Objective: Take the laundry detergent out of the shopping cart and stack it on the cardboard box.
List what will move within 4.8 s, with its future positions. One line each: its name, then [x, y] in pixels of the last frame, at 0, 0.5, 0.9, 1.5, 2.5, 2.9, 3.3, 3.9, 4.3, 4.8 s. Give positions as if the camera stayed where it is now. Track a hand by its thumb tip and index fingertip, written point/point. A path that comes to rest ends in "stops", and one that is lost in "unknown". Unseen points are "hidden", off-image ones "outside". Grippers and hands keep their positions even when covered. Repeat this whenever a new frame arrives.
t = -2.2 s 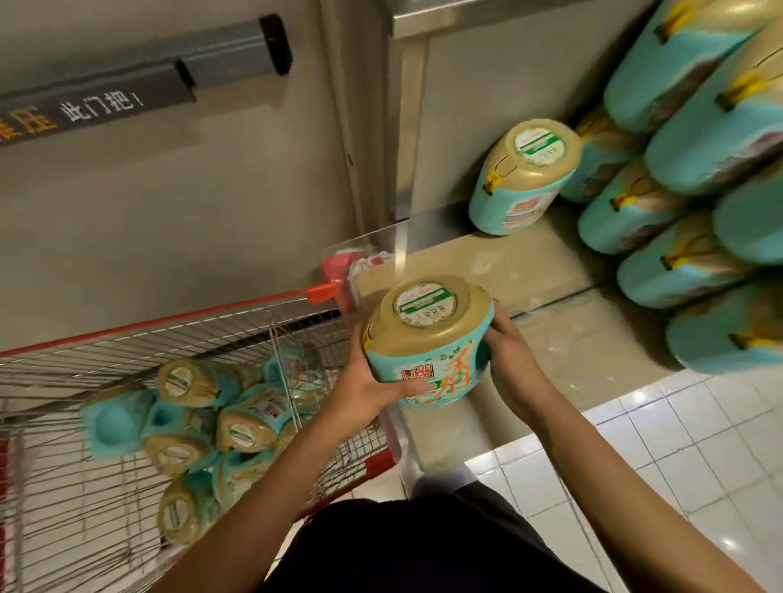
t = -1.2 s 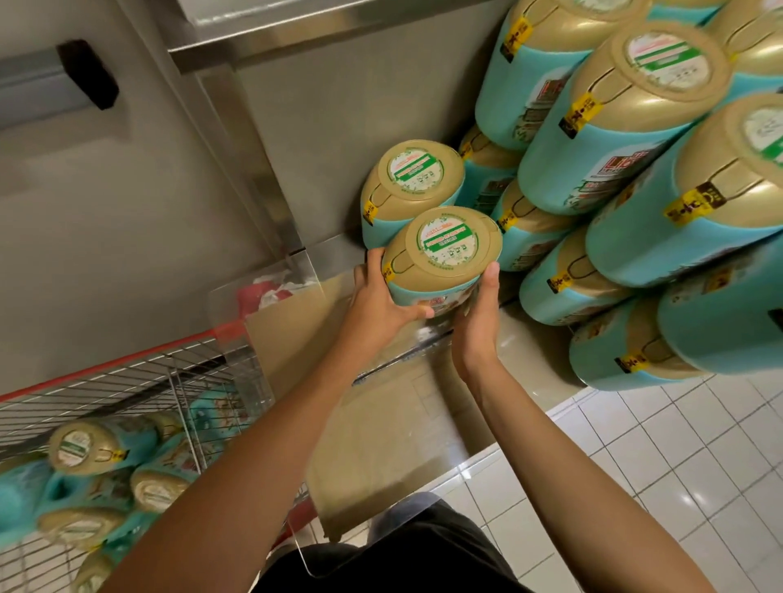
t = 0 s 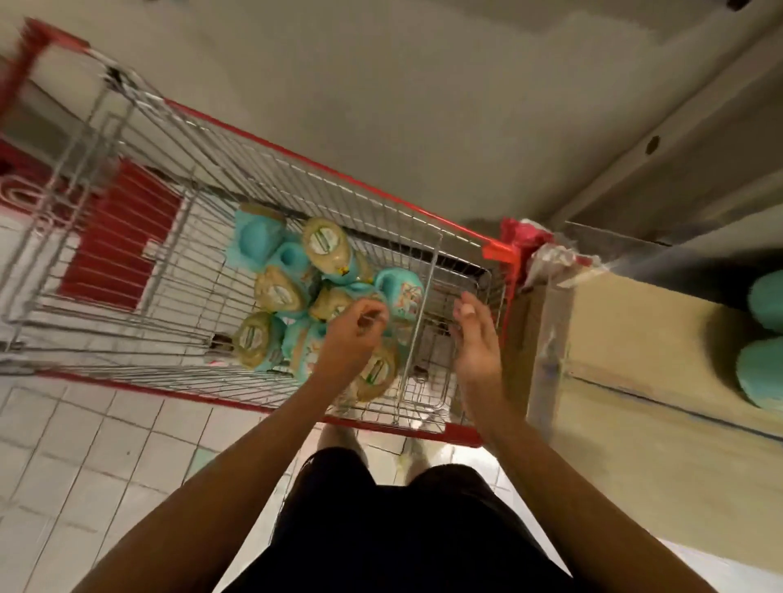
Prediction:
teal detergent bottle with gold cap: [340, 301] [340, 301] [354, 308] [362, 313] [398, 323] [511, 356] [616, 409] [692, 434] [719, 419] [748, 416]
left hand: [382, 320]/[387, 318] [312, 330]/[311, 333] [354, 325]/[331, 322] [370, 316]/[330, 319] [381, 267]/[389, 279] [530, 313]/[519, 323] [722, 450]/[680, 409] outside outside outside
right hand: [466, 310]/[457, 297] [370, 305]/[366, 314] [371, 298]/[374, 303] [371, 281]/[374, 289] [446, 296]/[413, 316] [615, 374]/[551, 363] outside/[715, 423] outside outside outside

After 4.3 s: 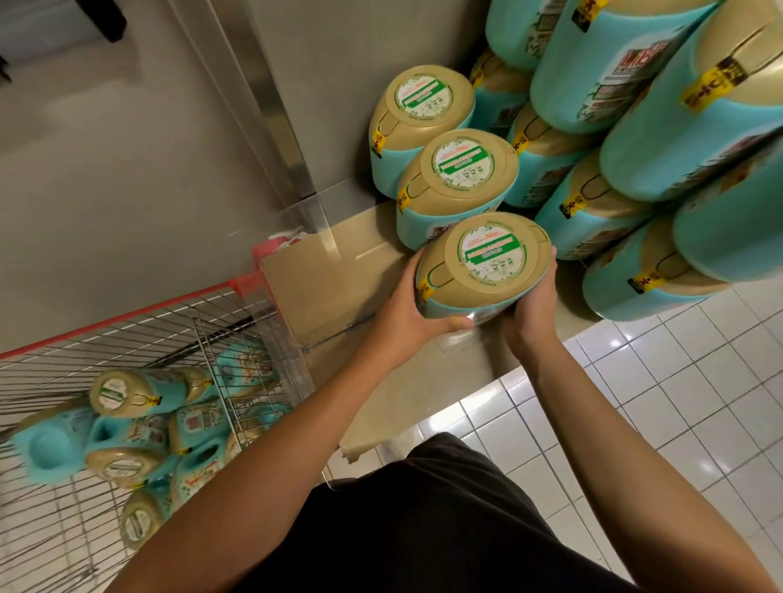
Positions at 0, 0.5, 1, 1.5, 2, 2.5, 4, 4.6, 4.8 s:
teal detergent bottle with gold cap: [482, 267] [500, 249] stops
teal detergent bottle with gold cap: [198, 472] [198, 472] [198, 472] [198, 472] [198, 472] [198, 472] [194, 471] [120, 469] [120, 465]
left hand: [473, 327]/[438, 245] [493, 310]/[441, 238] [469, 300]/[430, 255] [320, 336]/[331, 325] [100, 500]/[128, 482] [90, 533]/[109, 523] [141, 494]/[171, 483] [57, 477]/[105, 463] [61, 461]/[119, 452]
right hand: [542, 251]/[513, 247] [554, 265]/[522, 251] [519, 297]/[499, 286] [339, 366]/[332, 343] [176, 424]/[163, 417] [139, 469]/[126, 480] [194, 434]/[227, 426] [138, 415]/[141, 450] [109, 417]/[143, 439]

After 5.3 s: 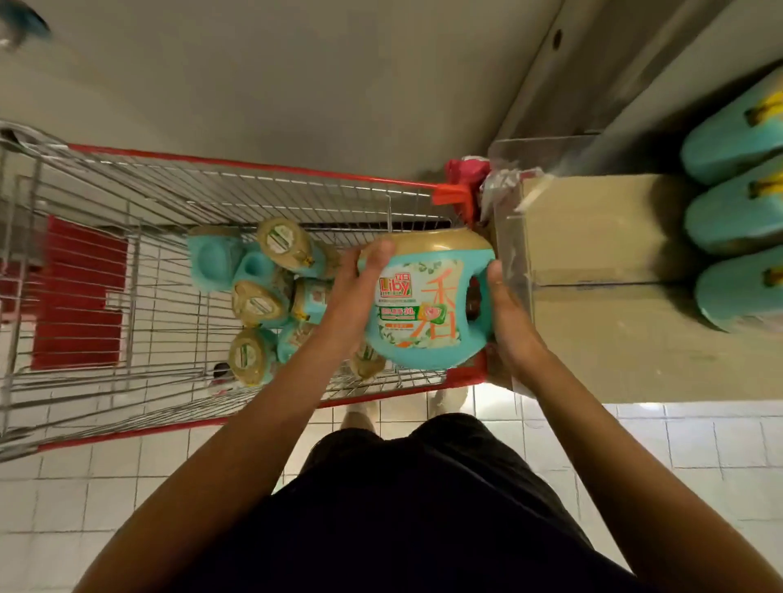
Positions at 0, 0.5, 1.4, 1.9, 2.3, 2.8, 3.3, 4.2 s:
teal detergent bottle with gold cap: [428, 300] [616, 319] outside outside outside outside outside outside
left hand: [389, 246]/[386, 249] [605, 324]/[548, 253] [746, 421]/[763, 313] outside outside outside [520, 331]/[531, 327] [241, 351]/[246, 347]
right hand: [492, 264]/[457, 270] [706, 295]/[623, 294] outside outside outside outside [655, 412]/[640, 400] [351, 327]/[346, 325]

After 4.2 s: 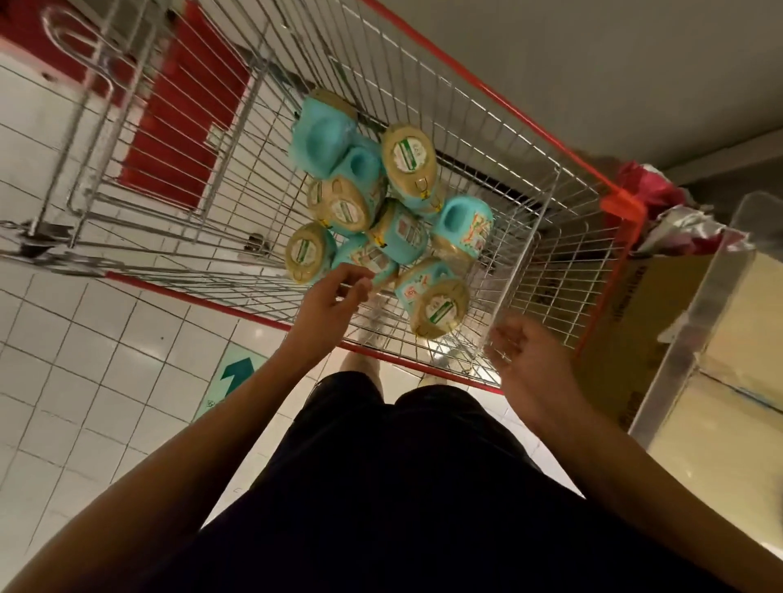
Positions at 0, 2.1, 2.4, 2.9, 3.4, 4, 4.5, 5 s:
teal detergent bottle with gold cap: [433, 300] [434, 259] [439, 269] [655, 366] outside outside outside outside
left hand: [364, 282]/[373, 281] [389, 230]/[415, 277] [386, 227]/[416, 282] [612, 383]/[606, 330] outside outside outside outside
right hand: [500, 322]/[493, 315] [455, 219]/[470, 247] [478, 215]/[471, 242] [714, 270]/[681, 301] outside outside outside outside

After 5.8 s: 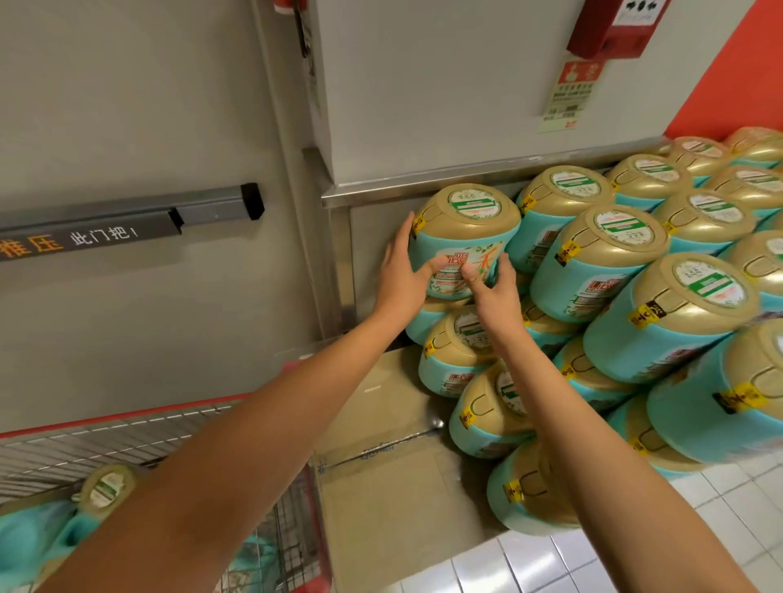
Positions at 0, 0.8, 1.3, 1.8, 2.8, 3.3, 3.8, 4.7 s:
teal detergent bottle with gold cap: [108, 492] [108, 492] [108, 492] [108, 492] [118, 495] [66, 505] [122, 499] [223, 445]
left hand: [441, 256]/[409, 214] [234, 396]/[243, 389] [49, 588]/[60, 582] [69, 571]/[80, 568] [72, 472]/[105, 478] outside/[61, 477] [117, 496]/[139, 482] [165, 443]/[210, 436]
right hand: [461, 262]/[485, 247] [301, 365]/[298, 358] [119, 515]/[124, 519] [123, 533]/[132, 527] [159, 481]/[147, 494] [93, 473]/[108, 505] [119, 442]/[126, 476] [272, 387]/[250, 417]

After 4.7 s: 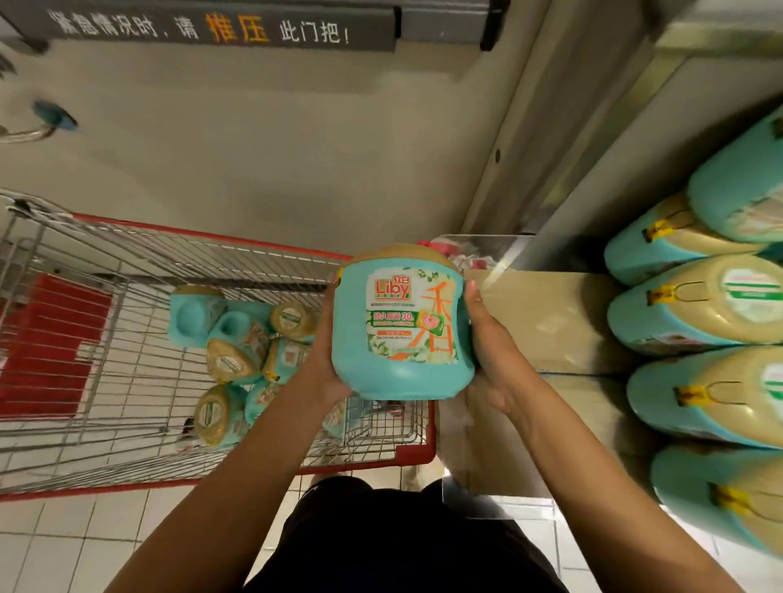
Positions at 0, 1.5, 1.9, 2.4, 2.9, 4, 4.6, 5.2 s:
teal detergent bottle with gold cap: [401, 324] outside outside outside outside hidden hidden hidden
left hand: [341, 299]/[388, 310] outside/[776, 248] outside/[760, 221] outside [713, 299]/[712, 240] [216, 380]/[219, 376] [284, 365]/[277, 379] [289, 354]/[268, 374]
right hand: [468, 284]/[428, 304] outside outside outside outside [276, 350]/[271, 352] [314, 360]/[312, 365] [292, 344]/[301, 349]

